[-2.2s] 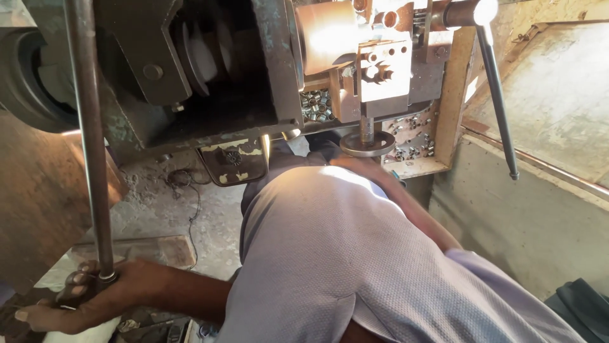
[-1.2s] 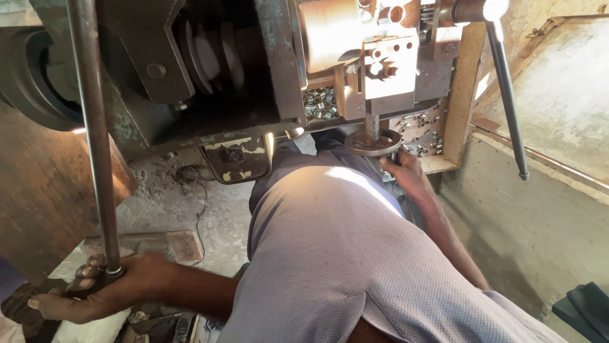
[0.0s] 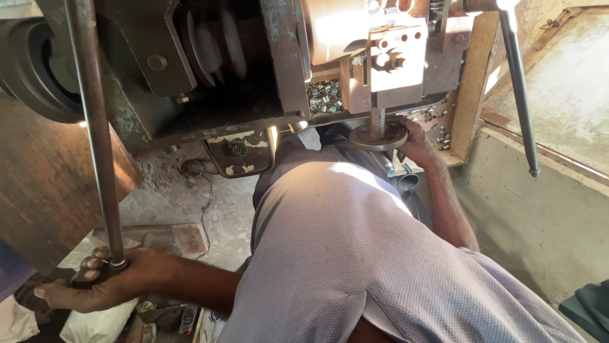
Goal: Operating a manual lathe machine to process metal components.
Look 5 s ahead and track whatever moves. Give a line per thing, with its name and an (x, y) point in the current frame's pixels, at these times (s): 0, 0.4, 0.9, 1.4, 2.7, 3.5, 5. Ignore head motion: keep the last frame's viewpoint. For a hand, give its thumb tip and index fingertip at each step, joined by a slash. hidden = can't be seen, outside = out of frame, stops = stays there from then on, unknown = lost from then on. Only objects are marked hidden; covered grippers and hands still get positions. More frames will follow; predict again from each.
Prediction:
long steel lever: (100, 135) (98, 136) (100, 139) (115, 140) (96, 138) (97, 139) (120, 144)
left hand: (79, 278)/(44, 294) (86, 280)/(41, 296) (87, 259)/(42, 292) (120, 250)/(73, 281) (78, 279)/(39, 287) (78, 270)/(38, 286) (118, 248)/(77, 276)
right hand: (386, 139)/(387, 121) (388, 138)/(385, 119) (361, 142)/(361, 136) (380, 118)/(360, 125) (421, 128)/(391, 132) (421, 123)/(388, 126) (348, 142)/(355, 141)

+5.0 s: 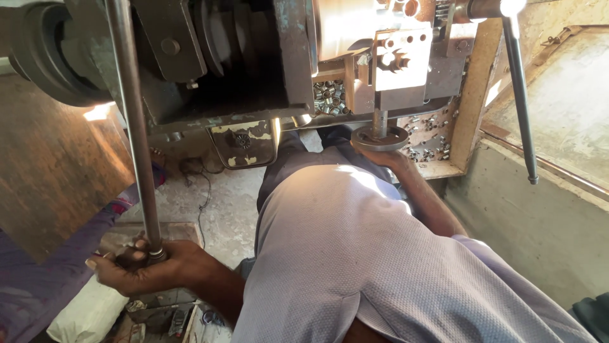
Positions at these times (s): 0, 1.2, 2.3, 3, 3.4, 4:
long steel lever: (138, 131) (113, 127) (115, 131) (132, 128) (122, 133) (136, 134)
left hand: (130, 234)/(90, 259) (85, 251)/(49, 268) (87, 257)/(48, 272) (122, 242)/(74, 278) (93, 241)/(49, 278) (106, 237)/(66, 270)
right hand: (357, 144)/(363, 144) (430, 132)/(399, 139) (380, 146)/(380, 142) (350, 157)/(363, 156) (390, 141)/(386, 138) (432, 130)/(405, 134)

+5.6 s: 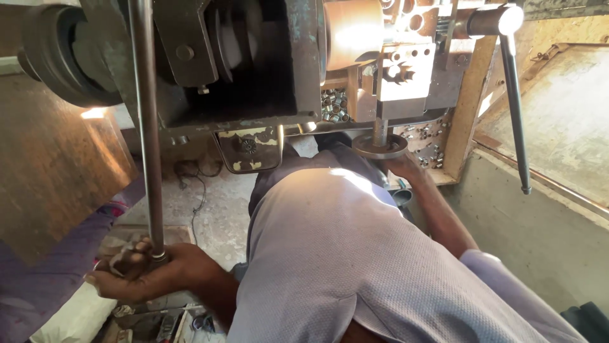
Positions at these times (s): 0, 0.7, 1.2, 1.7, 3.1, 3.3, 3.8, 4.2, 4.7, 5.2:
long steel lever: (150, 133) (123, 135) (126, 131) (126, 131) (117, 130) (117, 131) (114, 131) (119, 132) (133, 131) (112, 132)
left hand: (139, 241)/(88, 283) (88, 262)/(46, 284) (97, 248)/(54, 277) (88, 247)/(51, 278) (85, 253)/(41, 285) (90, 250)/(44, 285) (81, 263)/(39, 284) (80, 258)/(42, 281) (117, 246)/(67, 287) (81, 253)/(40, 288)
right hand: (368, 153)/(368, 144) (365, 164)/(362, 160) (424, 140)/(392, 142) (388, 146)/(375, 153) (370, 161)/(362, 164) (411, 145)/(384, 148) (421, 143)/(390, 142) (370, 152)/(370, 150) (362, 156)/(363, 147) (357, 161)/(360, 155)

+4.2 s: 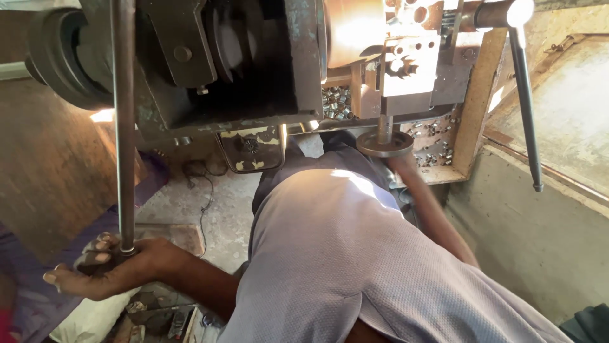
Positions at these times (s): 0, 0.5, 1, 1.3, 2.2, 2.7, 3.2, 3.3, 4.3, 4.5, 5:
long steel lever: (125, 130) (138, 129) (118, 130) (123, 128) (121, 127) (142, 131) (120, 131) (117, 132) (127, 133) (127, 132) (138, 134)
left hand: (88, 253)/(51, 275) (123, 242)/(75, 282) (89, 248)/(49, 282) (87, 254)/(49, 280) (87, 254)/(48, 276) (126, 246)/(79, 283) (91, 255)/(45, 283) (82, 252)/(38, 284) (91, 262)/(52, 275) (91, 251)/(54, 272) (117, 245)/(71, 285)
right hand: (378, 149)/(378, 147) (369, 153)/(370, 144) (364, 158)/(368, 152) (413, 144)/(387, 148) (363, 147)/(363, 144) (363, 152)/(362, 154) (382, 157)/(379, 147) (362, 158)/(364, 147) (425, 139)/(395, 141) (366, 146)/(363, 155) (370, 158)/(369, 154)

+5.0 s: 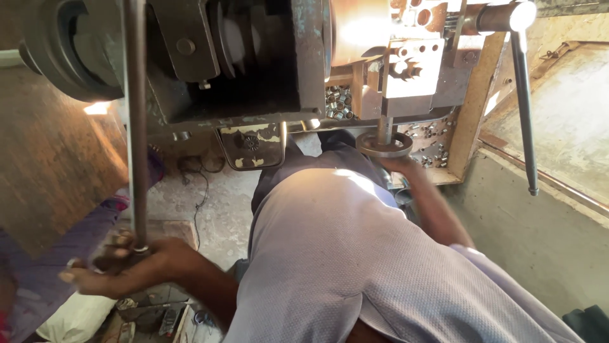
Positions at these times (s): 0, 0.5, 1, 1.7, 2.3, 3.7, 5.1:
long steel lever: (137, 128) (125, 127) (124, 126) (122, 131) (144, 128) (126, 130) (126, 129)
left hand: (115, 241)/(68, 281) (86, 245)/(47, 274) (85, 243)/(44, 274) (83, 257)/(47, 277) (114, 242)/(74, 279) (91, 250)/(52, 271) (104, 235)/(53, 272)
right hand: (369, 156)/(368, 152) (391, 156)/(388, 149) (422, 138)/(394, 140) (367, 146)/(362, 155) (372, 151)/(371, 143) (424, 137)/(394, 139) (369, 154)/(368, 149)

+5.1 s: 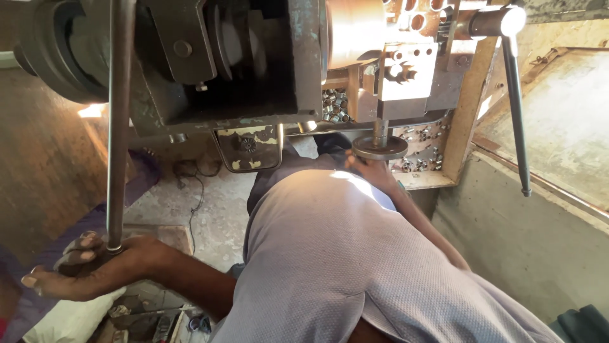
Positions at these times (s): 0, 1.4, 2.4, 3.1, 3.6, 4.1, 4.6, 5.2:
left hand: (93, 235)/(37, 273) (90, 238)/(39, 277) (84, 239)/(38, 271) (91, 243)/(42, 273) (88, 244)/(45, 272) (90, 238)/(40, 276) (92, 239)/(40, 276) (98, 250)/(45, 273)
right hand: (364, 157)/(362, 153) (375, 160)/(368, 167) (381, 156)/(371, 160) (425, 139)/(395, 141) (388, 156)/(380, 156) (356, 160)/(356, 156) (376, 159)/(370, 162) (422, 137)/(394, 139)

